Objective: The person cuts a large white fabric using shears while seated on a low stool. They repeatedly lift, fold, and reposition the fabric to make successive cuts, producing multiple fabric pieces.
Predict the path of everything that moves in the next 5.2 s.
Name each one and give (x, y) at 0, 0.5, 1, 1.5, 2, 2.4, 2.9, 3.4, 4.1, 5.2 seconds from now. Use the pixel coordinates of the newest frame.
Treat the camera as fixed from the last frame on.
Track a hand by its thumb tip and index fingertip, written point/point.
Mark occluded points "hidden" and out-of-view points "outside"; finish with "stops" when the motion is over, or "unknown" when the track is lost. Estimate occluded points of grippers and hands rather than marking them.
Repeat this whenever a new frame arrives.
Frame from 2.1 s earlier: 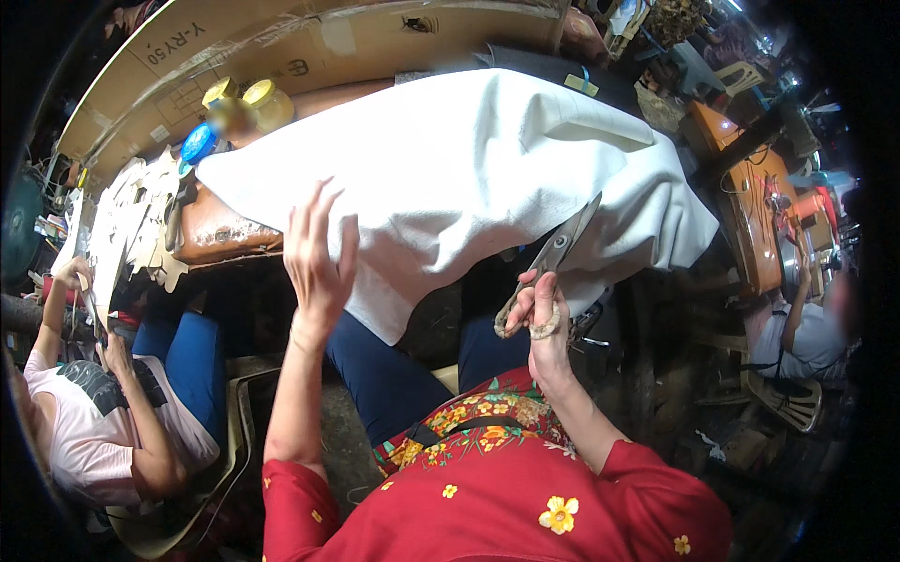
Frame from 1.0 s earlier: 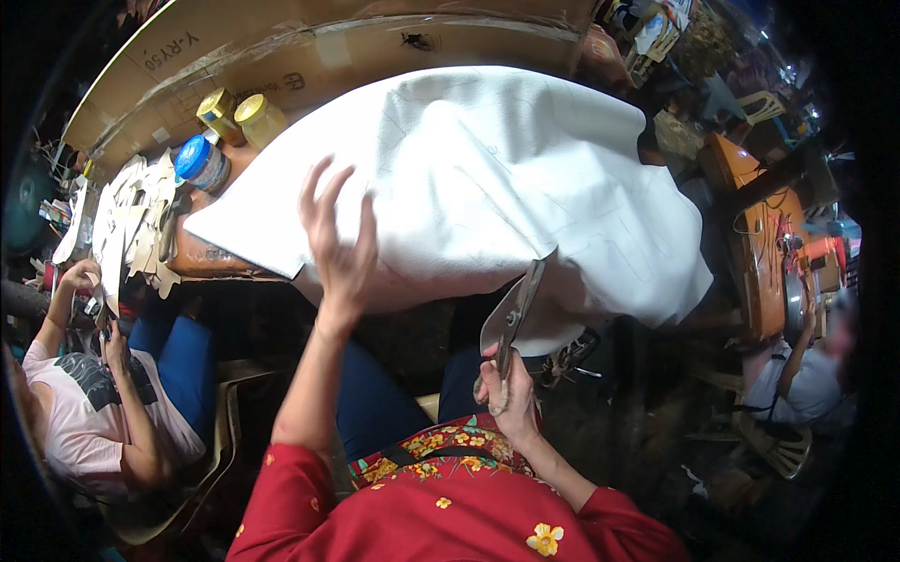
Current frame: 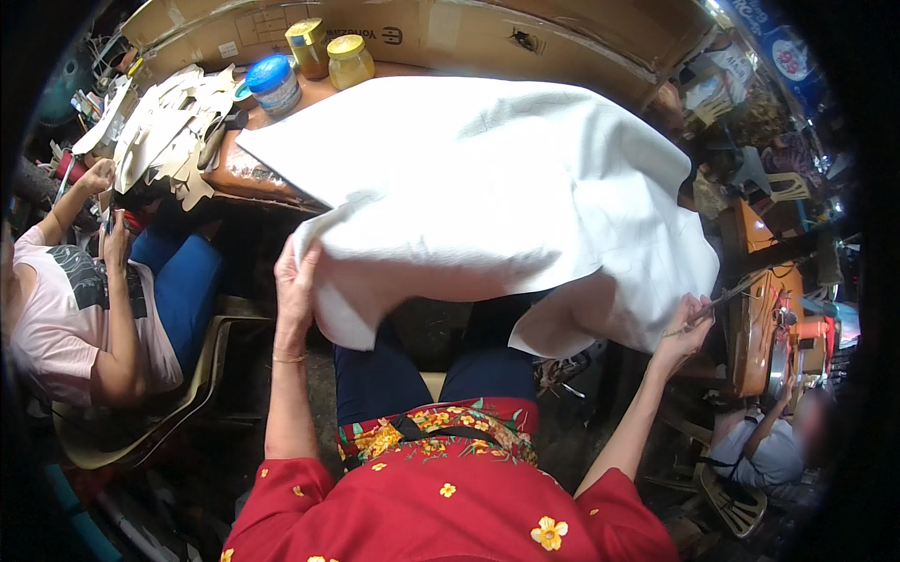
large metal shears: (714, 303) (723, 276) (722, 269) (757, 245) (727, 162) (801, 166) (830, 146) (770, 129) (816, 203) (723, 207)
large white fabric sheet: (478, 197) (498, 202) (505, 203) (521, 185) (558, 162) (583, 175) (564, 135) (563, 132) (621, 114) (537, 141)
left hand: (318, 241)/(321, 228) (281, 222)/(287, 210) (303, 207)/(301, 206) (303, 102)/(296, 96) (413, 78)/(388, 52) (532, 303)/(520, 280) outside (475, 198)/(464, 189) outside/(538, 7) (459, 105)/(414, 65)
right hand: (685, 299)/(699, 298) (694, 280)/(713, 280) (696, 280)/(720, 285) (733, 253)/(751, 256) (720, 184)/(738, 176) (771, 158)/(785, 155) (804, 128)/(812, 128) (749, 141)/(751, 141) (792, 182)/(801, 180) (715, 205)/(709, 196)

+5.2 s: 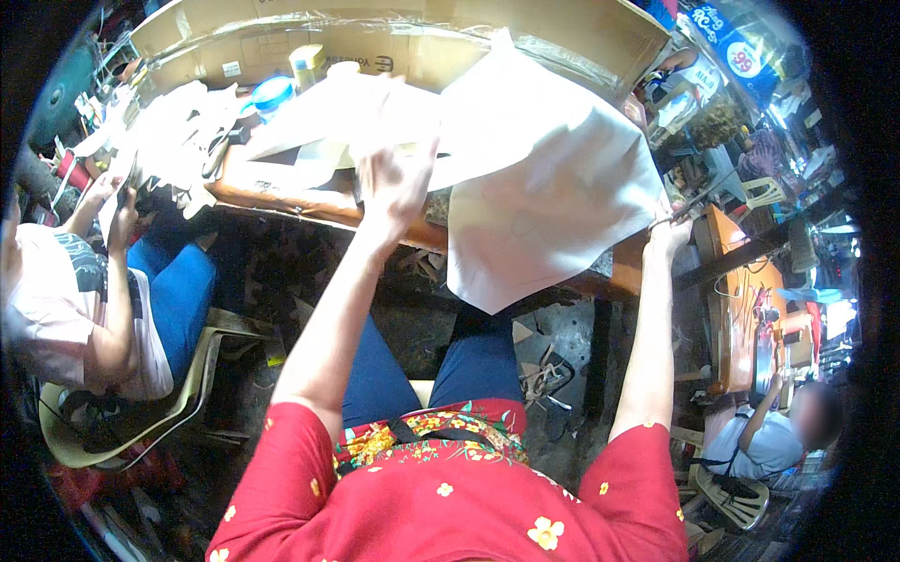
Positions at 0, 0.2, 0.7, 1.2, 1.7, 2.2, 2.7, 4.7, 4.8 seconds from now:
large metal shears: (689, 207) (682, 209) (646, 123) (736, 140) (635, 176) (621, 141) (632, 150) (513, 372) (511, 369)
large white fabric sheet: (513, 162) (515, 162) (515, 163) (481, 152) (476, 190) (467, 183) (467, 172) (465, 214) (465, 214)
left hand: (445, 119)/(408, 85) (462, 237)/(442, 169) (438, 198)/(444, 186) outside (413, 202)/(374, 171) (338, 177)/(333, 167) (364, 87)/(350, 71) (471, 335)/(469, 326) (470, 334)/(468, 326)
right hand: (681, 205)/(675, 198) (658, 204)/(669, 205) (636, 150)/(655, 130) (695, 143)/(707, 146) (628, 202)/(645, 191) (615, 146)/(629, 131) (625, 156)/(642, 143) (510, 414)/(513, 406) (509, 414)/(512, 406)

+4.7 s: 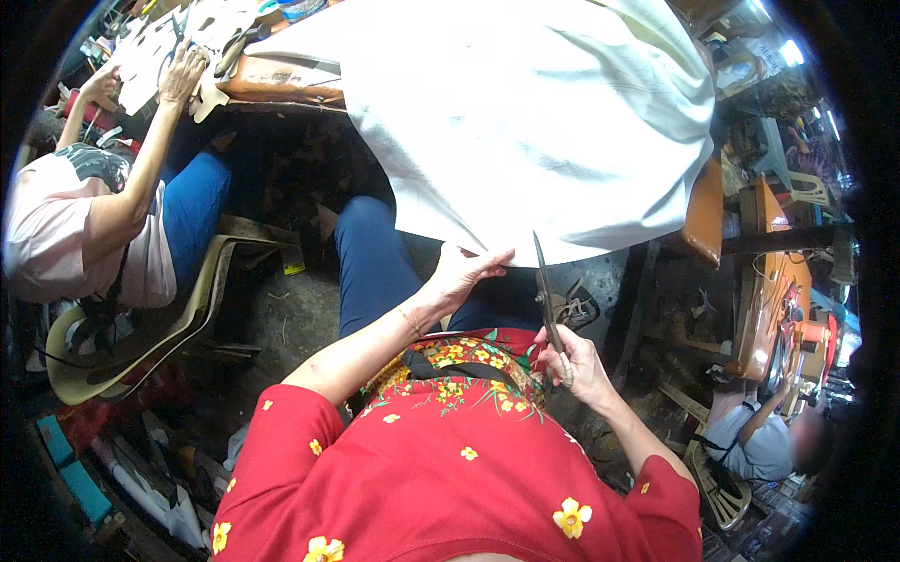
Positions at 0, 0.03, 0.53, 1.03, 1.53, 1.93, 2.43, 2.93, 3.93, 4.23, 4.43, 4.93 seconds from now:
large metal shears: (547, 302) (546, 299) (542, 281) (537, 248) (536, 228) (538, 222) (525, 198) (525, 181) (526, 142) stops
large white fabric sheet: (513, 119) (514, 119) (514, 120) (517, 117) (520, 113) (517, 105) (515, 100) (515, 94) (505, 99) (502, 99) (502, 99) (500, 106)
left hand: (506, 253)/(504, 244) (506, 253)/(504, 244) (502, 258)/(503, 255) (504, 271)/(505, 253) (500, 271)/(504, 256) (491, 273)/(493, 266) (482, 284)/(494, 266) (465, 304)/(472, 296) (459, 331)/(470, 312) (464, 327)/(474, 309) (469, 319)/(472, 307) (429, 242)/(430, 261)
right hand: (538, 350)/(541, 341) (537, 349)/(540, 341) (528, 328)/(537, 318) (517, 302)/(527, 295) (515, 282)/(523, 276) (524, 276)/(540, 267) (514, 239)/(506, 246) (511, 219)/(503, 224) (516, 178)/(512, 192) (511, 187)/(517, 198) stops

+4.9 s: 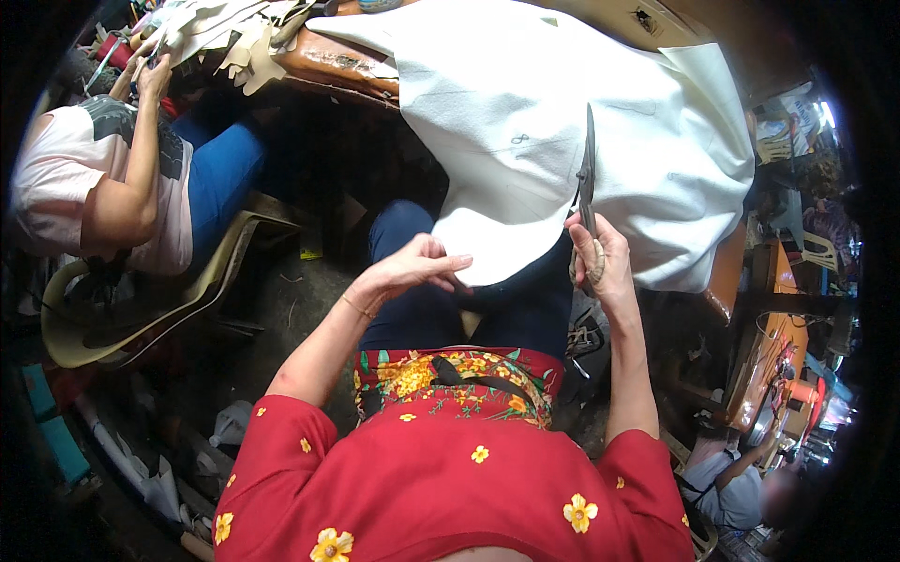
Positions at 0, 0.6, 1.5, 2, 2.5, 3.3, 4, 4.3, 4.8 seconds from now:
large metal shears: (586, 183) (587, 184) (580, 204) (577, 214) (568, 200) (556, 182) (537, 135) (532, 128) (534, 117)
large white fabric sheet: (565, 140) (568, 134) (561, 117) (551, 113) (551, 119) (539, 110) (550, 104) (548, 98) (565, 100)
left hand: (471, 260)/(466, 277) (475, 323)/(472, 322) (447, 247)/(449, 233) (441, 272)/(442, 243) (439, 288)/(440, 257) (438, 296)/(440, 267) (436, 309)/(439, 276) (436, 307)/(439, 278) (425, 290)/(437, 276)
right hand: (569, 222)/(567, 231) (569, 226)/(570, 231) (570, 256)/(570, 254) (567, 265)/(572, 264) (560, 253)/(570, 256) (553, 236)/(560, 238) (538, 184)/(552, 199) (539, 178)/(551, 180) (540, 166)/(568, 171)

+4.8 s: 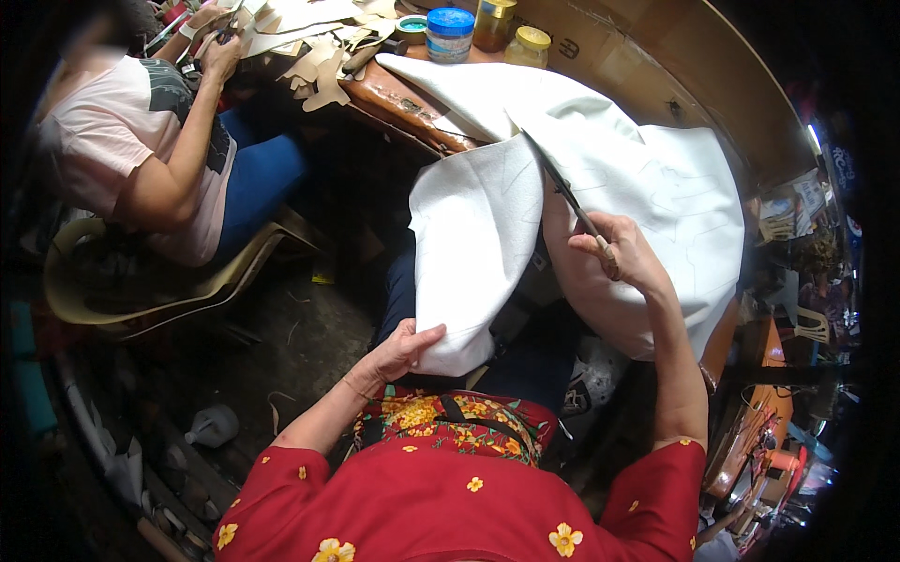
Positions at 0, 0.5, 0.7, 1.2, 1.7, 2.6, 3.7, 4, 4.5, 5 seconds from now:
large metal shears: (568, 194) (556, 175) (567, 176) (565, 149) (592, 180) (735, 328) (728, 340) (751, 345) (794, 353) (766, 235)
large white fabric sheet: (598, 183) (620, 189) (637, 219) (637, 219) (637, 219) (640, 229) (611, 253) (640, 261) (664, 257) (625, 202)
small white fabric piece: hidden hidden (448, 296) (460, 293) (406, 321) (467, 343) stops
left hand: (443, 335)/(453, 324) (471, 364)/(463, 320) (436, 343)/(414, 311) (436, 348)/(430, 321) (363, 334)/(368, 328) (542, 234)/(512, 210) (468, 312)/(467, 309) (545, 197)/(528, 181) (593, 83)/(596, 62) (625, 84)/(626, 67)
right hand: (567, 240)/(589, 246) (567, 221)/(582, 216) (567, 223)/(580, 208) (569, 201)/(578, 198) (578, 238)/(586, 229) (726, 310)/(739, 305) (717, 333)/(735, 338) (742, 332)/(754, 339) (780, 342)/(788, 349) (751, 251)/(764, 248)

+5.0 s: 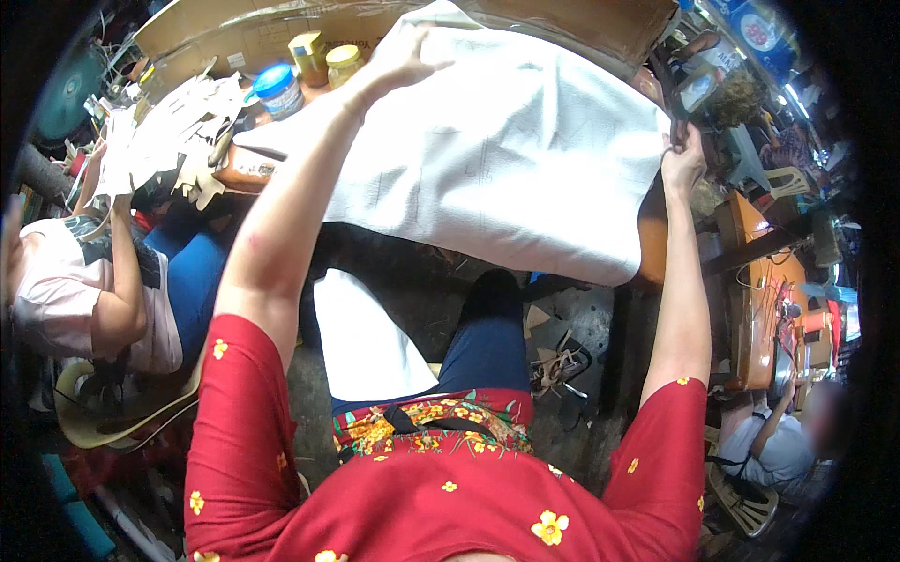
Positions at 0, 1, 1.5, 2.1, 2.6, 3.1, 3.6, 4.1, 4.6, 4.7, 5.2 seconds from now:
large metal shears: (672, 110) (637, 211) (595, 83) (565, 111) (598, 127) (595, 227) (544, 339) (540, 298) (532, 291) (532, 291) (519, 289)
large white fabric sheet: (492, 155) (450, 164) (465, 159) (456, 153) (444, 152) (449, 155) (458, 168) (457, 166) (449, 176) (448, 176) (447, 184)
left hand: (435, 48)/(432, 31) (281, 199)/(321, 188) (292, 146)/(292, 133) (291, 98)/(295, 90) (318, 94)/(282, 82) (478, 280)/(470, 256) (474, 265)/(476, 255) (491, 277)/(486, 263) (491, 288)/(495, 281) (491, 288)/(494, 280) (490, 303)/(496, 291)
right hand: (664, 134)/(677, 124) (620, 247)/(635, 229) (580, 115)/(611, 101) (564, 132)/(580, 113) (597, 148)/(610, 126) (572, 268)/(568, 254) (554, 380)/(537, 368) (552, 345)/(546, 336) (536, 340)/(547, 333) (539, 341)/(551, 333) (520, 339)/(533, 329)

